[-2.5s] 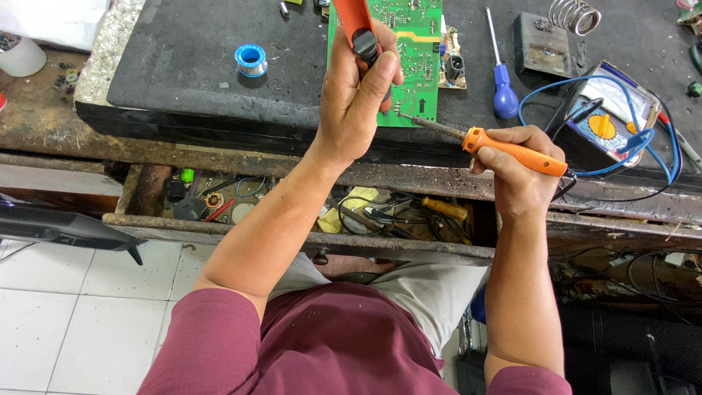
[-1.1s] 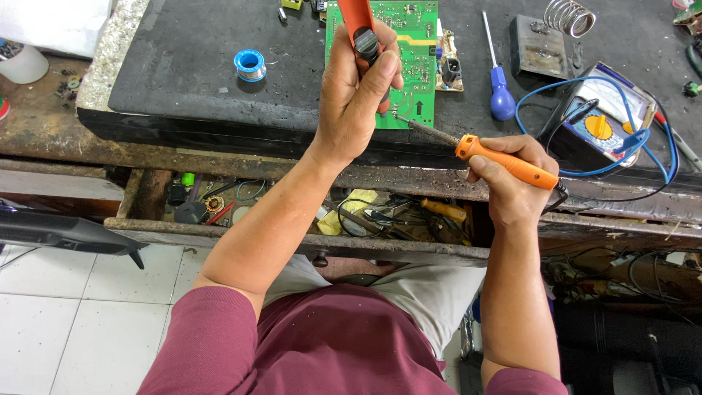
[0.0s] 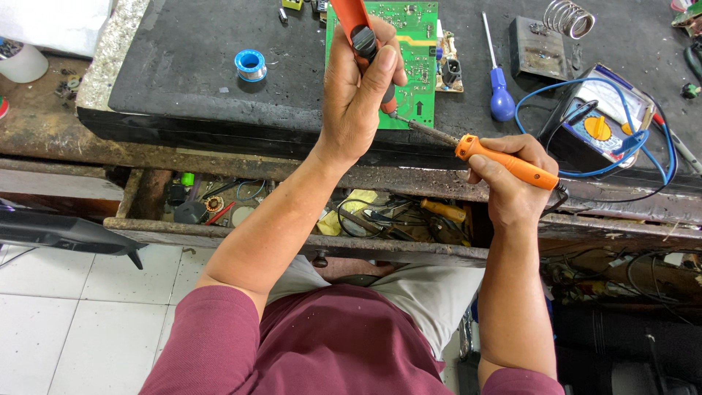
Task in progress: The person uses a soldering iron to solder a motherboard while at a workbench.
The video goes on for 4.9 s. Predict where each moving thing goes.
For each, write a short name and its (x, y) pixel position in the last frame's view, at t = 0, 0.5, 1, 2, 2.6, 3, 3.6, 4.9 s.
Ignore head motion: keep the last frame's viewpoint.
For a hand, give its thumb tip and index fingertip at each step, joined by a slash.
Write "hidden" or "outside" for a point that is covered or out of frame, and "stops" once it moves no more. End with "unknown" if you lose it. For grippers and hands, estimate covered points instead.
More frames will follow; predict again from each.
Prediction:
orange soldering iron: (472, 148) (517, 148) (476, 155) (473, 152) (467, 145) (474, 132) (478, 123) (483, 103)
red and black desoldering pump: (366, 49) (414, 57) (346, 90) (364, 55) (365, 48) (365, 40) (373, 30) (376, 30)
left hand: (388, 54)/(388, 37) (430, 84)/(438, 71) (348, 83)/(367, 141) (386, 65)/(390, 51) (385, 58)/(387, 44) (384, 47)/(388, 38) (392, 38)/(396, 30) (395, 37)/(398, 31)
right hand: (475, 157)/(486, 150) (520, 161)/(536, 158) (477, 166)/(495, 151) (474, 164)/(490, 150) (469, 156)/(483, 144) (477, 142)/(488, 132) (484, 130)/(493, 122) (489, 110)/(495, 98)

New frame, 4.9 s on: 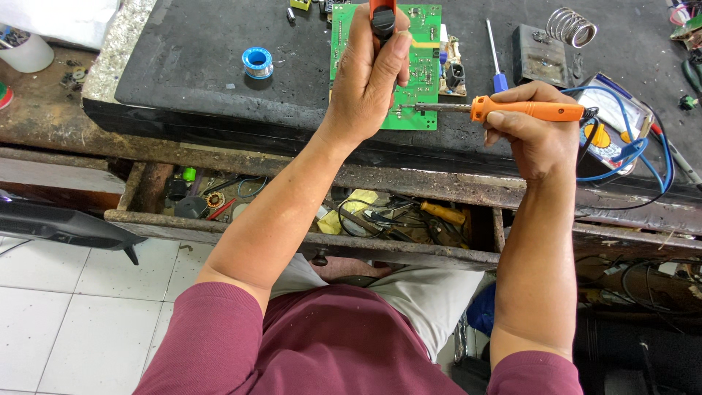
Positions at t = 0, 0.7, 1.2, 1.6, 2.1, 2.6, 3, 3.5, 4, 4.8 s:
orange soldering iron: (485, 109) (482, 115) (478, 128) (474, 133) (475, 134) (500, 136) (477, 147) (473, 144) stops
red and black desoldering pump: (383, 33) (380, 33) (386, 29) (379, 30) (381, 27) (429, 44) (362, 78) (338, 80) (347, 42) (360, 46)
left hand: (401, 40)/(404, 34) (398, 42)/(403, 33) (403, 44)/(411, 28) (394, 27)/(401, 12) (392, 19)/(398, 5) (444, 70)/(446, 57) (368, 111)/(390, 113) (353, 89)/(360, 72) (368, 43)/(368, 32) (381, 54)/(384, 41)
right hand: (490, 116)/(496, 104) (485, 122)/(492, 112) (480, 137)/(489, 127) (478, 143)/(486, 134) (478, 146)/(486, 134) (499, 144)/(513, 137) (479, 155)/(496, 146) (477, 154)/(489, 144) (482, 153)/(491, 144) (479, 151)/(486, 141)

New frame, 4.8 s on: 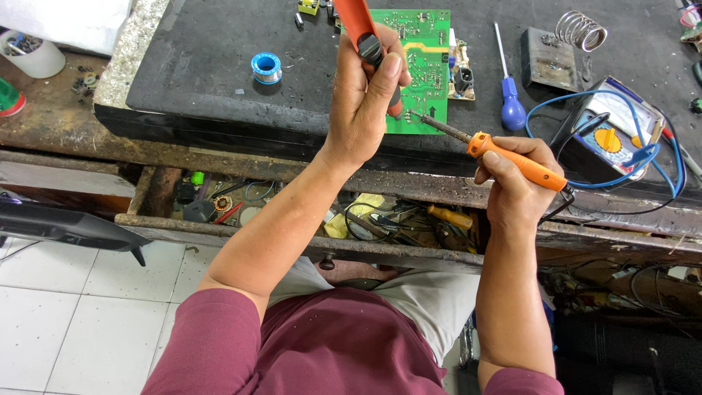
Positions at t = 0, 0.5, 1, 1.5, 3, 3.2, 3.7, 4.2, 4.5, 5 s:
orange soldering iron: (483, 146) (481, 145) (490, 158) (486, 151) (481, 158) (478, 157) (478, 156) (473, 159) (465, 161) (464, 157)
red and black desoldering pump: (372, 53) (397, 45) (392, 102) (355, 64) (378, 63) (377, 64) (376, 66) (376, 65) (380, 66) (381, 62)
left hand: (393, 61)/(396, 48) (416, 49)/(419, 44) (387, 92)/(391, 143) (376, 72)/(378, 54) (401, 74)/(399, 68) (399, 74)/(398, 66) (399, 75)/(396, 66) (399, 76)/(397, 64) (402, 77)/(400, 72) (403, 74)/(404, 63)
right hand: (488, 155)/(496, 146) (485, 156)/(496, 148) (494, 166)/(508, 157) (492, 162)/(501, 153) (484, 168)/(497, 157) (480, 168)/(494, 158) (481, 167)/(495, 157) (475, 167)/(491, 159) (464, 169)/(480, 165) (465, 165)/(479, 162)

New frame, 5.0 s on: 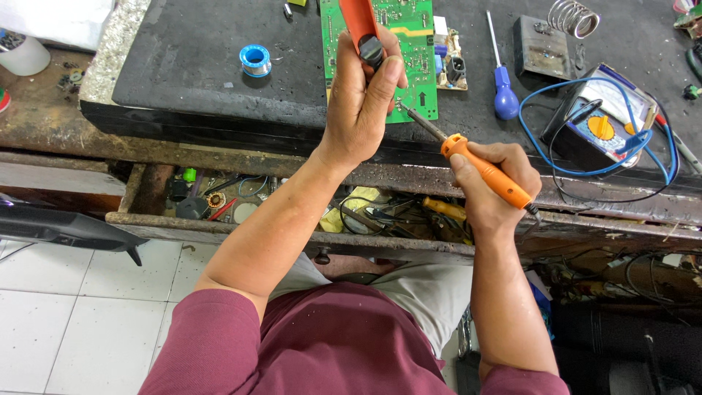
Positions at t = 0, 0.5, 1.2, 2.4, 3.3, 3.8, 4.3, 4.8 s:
orange soldering iron: (457, 148) (447, 156) (451, 153) (455, 150) (471, 149) (497, 121) (472, 87) (459, 81)
red and black desoldering pump: (370, 52) (365, 48) (376, 50) (393, 24) (429, 29) outside (239, 31) (239, 31)
green circuit board: (404, 55) (398, 50) (409, 53) (418, 56) (386, 48) (386, 48) (386, 48) (396, 38)
left hand: (392, 64)/(393, 53) (389, 60)/(388, 53) (398, 63)/(396, 53) (410, 37)/(411, 23) (440, 52)/(447, 38) (257, 4)/outside (287, 40)/(280, 6) (344, 91)/(336, 47)
right hand: (458, 156)/(473, 152) (445, 165)/(460, 161) (449, 164)/(467, 157) (453, 164)/(469, 154) (472, 159)/(489, 151) (483, 147)/(495, 125) (441, 122)/(459, 92) (426, 112)/(437, 86)

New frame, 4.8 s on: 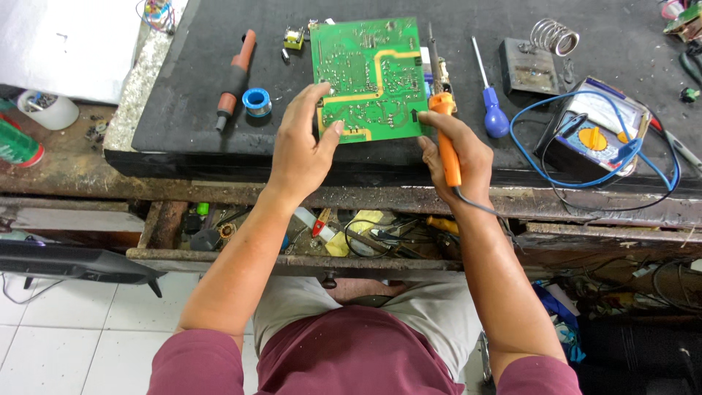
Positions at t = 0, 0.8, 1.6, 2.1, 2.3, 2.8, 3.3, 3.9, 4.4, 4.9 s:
orange soldering iron: (443, 108) (457, 151) (401, 171) (442, 167) (428, 153) (425, 165) (420, 167) (439, 153) (429, 152) (426, 152)
green circuit board: (370, 81) (397, 113) (368, 135) (355, 128) (350, 122) (342, 108) (366, 95) (395, 85) stops
left hand: (336, 124)/(326, 85) (397, 156)/(346, 84) (356, 171)/(349, 169) (340, 147)/(343, 142) (333, 149)/(320, 124) (299, 95)/(321, 106) (323, 94)/(339, 83) (356, 87)/(365, 84) (348, 96)/(340, 69) (348, 96)/(339, 71)
right hand: (415, 137)/(422, 114) (420, 171)/(430, 166) (384, 186)/(381, 181) (461, 197)/(455, 160) (442, 169)/(439, 144) (437, 178)/(445, 164) (429, 183)/(439, 168) (447, 165)/(459, 154) (432, 166)/(445, 152) (429, 166)/(443, 152)

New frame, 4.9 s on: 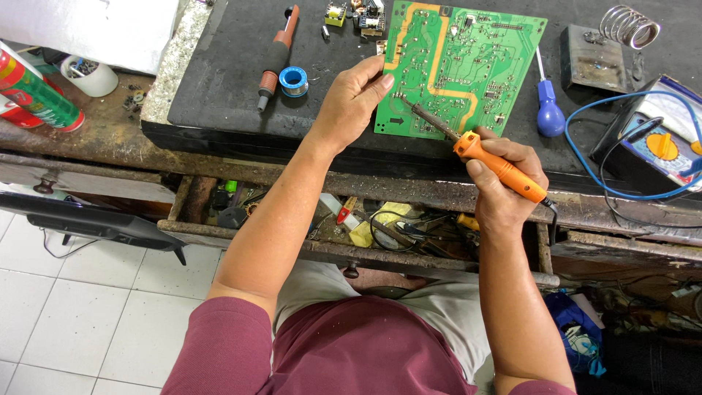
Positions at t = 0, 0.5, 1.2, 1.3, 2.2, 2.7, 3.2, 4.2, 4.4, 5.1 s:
left hand: (389, 81)/(381, 53) (391, 78)/(379, 94) (389, 79)/(368, 96) stops
right hand: (472, 163)/(489, 149) (469, 162)/(486, 149) (468, 162)/(484, 152) (461, 170)/(479, 159) (461, 167)/(479, 156) (469, 172)/(486, 157) (467, 170)/(483, 158) (463, 171)/(479, 158) (462, 172)/(479, 157) (463, 166)/(484, 152)

